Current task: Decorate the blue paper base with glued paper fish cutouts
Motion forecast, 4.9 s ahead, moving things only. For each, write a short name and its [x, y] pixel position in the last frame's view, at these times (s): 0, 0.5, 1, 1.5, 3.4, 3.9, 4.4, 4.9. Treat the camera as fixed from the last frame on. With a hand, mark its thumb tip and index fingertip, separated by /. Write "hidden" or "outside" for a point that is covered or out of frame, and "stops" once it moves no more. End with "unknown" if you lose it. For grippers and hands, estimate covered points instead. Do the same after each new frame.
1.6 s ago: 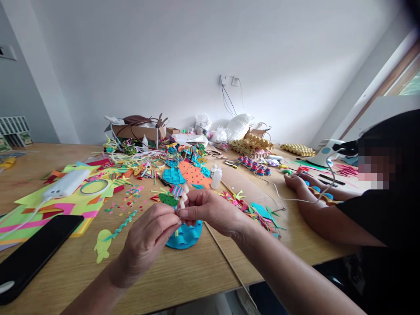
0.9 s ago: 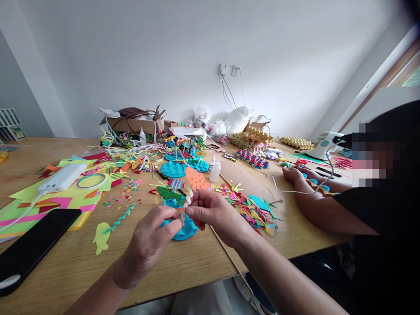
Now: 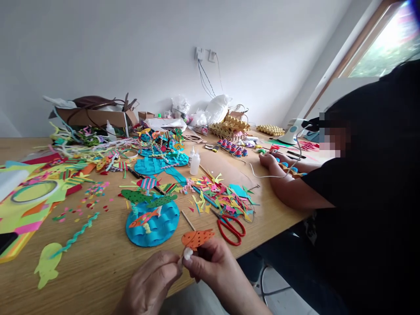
orange dotted paper fish with white spring: [197, 238] [192, 223] [193, 230] [188, 208] hidden [172, 210] [175, 210] [177, 211]
left hand: [178, 275]/[188, 271] [174, 262]/[182, 263] [173, 264]/[183, 267] [145, 269]/[153, 256] [159, 205]/[162, 205] [164, 207]/[162, 209] stops
right hand: [178, 264]/[183, 266] [186, 249]/[188, 244] [172, 258]/[183, 259] [175, 222]/[175, 224] unknown

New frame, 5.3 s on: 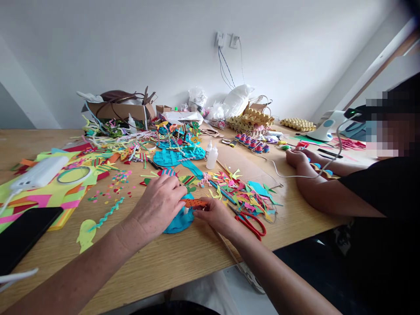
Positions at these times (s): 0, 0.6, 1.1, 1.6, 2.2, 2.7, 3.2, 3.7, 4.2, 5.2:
orange dotted paper fish with white spring: [195, 204] [193, 204] [193, 203] [193, 203] [194, 203] [193, 204] [194, 205] [194, 206] [192, 197] [191, 195]
left hand: [183, 200]/[182, 200] [184, 201]/[182, 202] [184, 196]/[182, 200] [184, 197]/[182, 200] [184, 197]/[181, 200] [184, 198]/[182, 199] [184, 200]/[182, 202] [184, 200]/[183, 201] [180, 220]/[184, 225] [187, 252]/[194, 243]
right hand: [193, 214]/[192, 212] [185, 214]/[185, 213] [185, 210]/[189, 214] [186, 213]/[190, 216] [187, 214]/[188, 213] [192, 215]/[192, 213] [195, 214]/[196, 214] [184, 216]/[184, 211] stops

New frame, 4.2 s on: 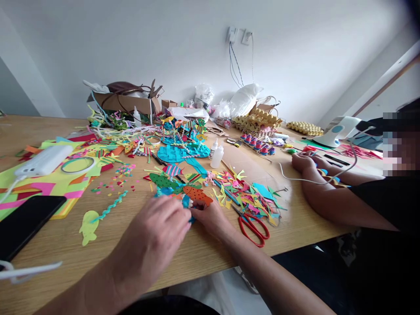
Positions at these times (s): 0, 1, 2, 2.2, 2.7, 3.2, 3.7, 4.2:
left hand: [187, 219]/[190, 224] [189, 250]/[196, 242] [188, 254]/[197, 244] [188, 254]/[196, 244] [187, 258]/[196, 246] unknown
right hand: [190, 210]/[191, 214] [190, 211]/[193, 217] [191, 209]/[188, 205] [190, 209]/[188, 208] [194, 214]/[195, 205] [218, 216]/[215, 209] [224, 221]/[222, 225] [226, 221]/[223, 224]

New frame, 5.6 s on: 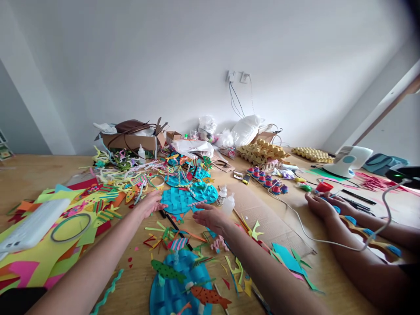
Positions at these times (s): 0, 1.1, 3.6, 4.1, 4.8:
plain blue wavy paper base: [178, 201] [179, 198] hidden [137, 162] [146, 178]
right hand: [196, 213]/[197, 206] [192, 207]/[194, 203] [197, 210]/[192, 213] [198, 211]/[192, 214] [161, 186]/[161, 188]

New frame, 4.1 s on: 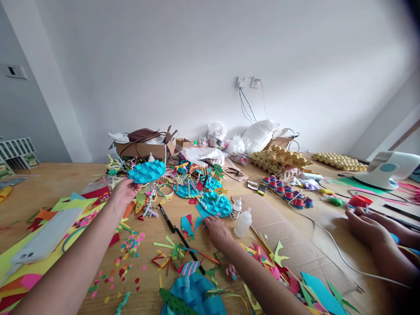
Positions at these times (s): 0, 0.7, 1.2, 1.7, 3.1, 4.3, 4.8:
plain blue wavy paper base: [147, 171] [155, 190] [154, 195] [152, 189] [261, 193] [284, 198] [279, 214]
left hand: [136, 180]/[133, 174] [133, 201]/[132, 194] [123, 212]/[126, 202] [140, 217]/[140, 211] [141, 228]/[143, 227] [134, 235]/[138, 228] [140, 239]/[140, 236]
right hand: [210, 226]/[203, 229] [171, 201]/[170, 202] [165, 210]/[170, 205] [169, 204]/[171, 197] [281, 216]/[278, 209] [294, 220]/[299, 221] [280, 227]/[289, 228]

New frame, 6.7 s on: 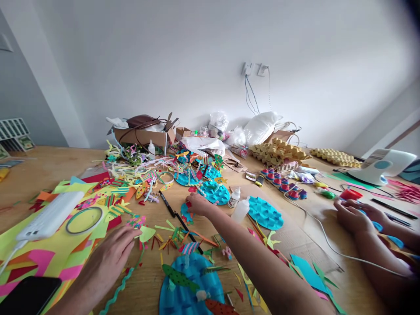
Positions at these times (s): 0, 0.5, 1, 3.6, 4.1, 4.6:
green and red striped paper fish: hidden hidden hidden hidden [160, 199] [162, 211]
left hand: [133, 240]/[142, 233] [133, 243]/[142, 237] [132, 244]/[140, 239] [162, 185]/[154, 160] [166, 185]/[156, 160] [95, 163]/[89, 141]
right hand: [188, 212]/[186, 203] [188, 213]/[187, 205] [190, 212]/[188, 205] [236, 247]/[230, 245] [162, 209]/[162, 196] [165, 211]/[167, 213]

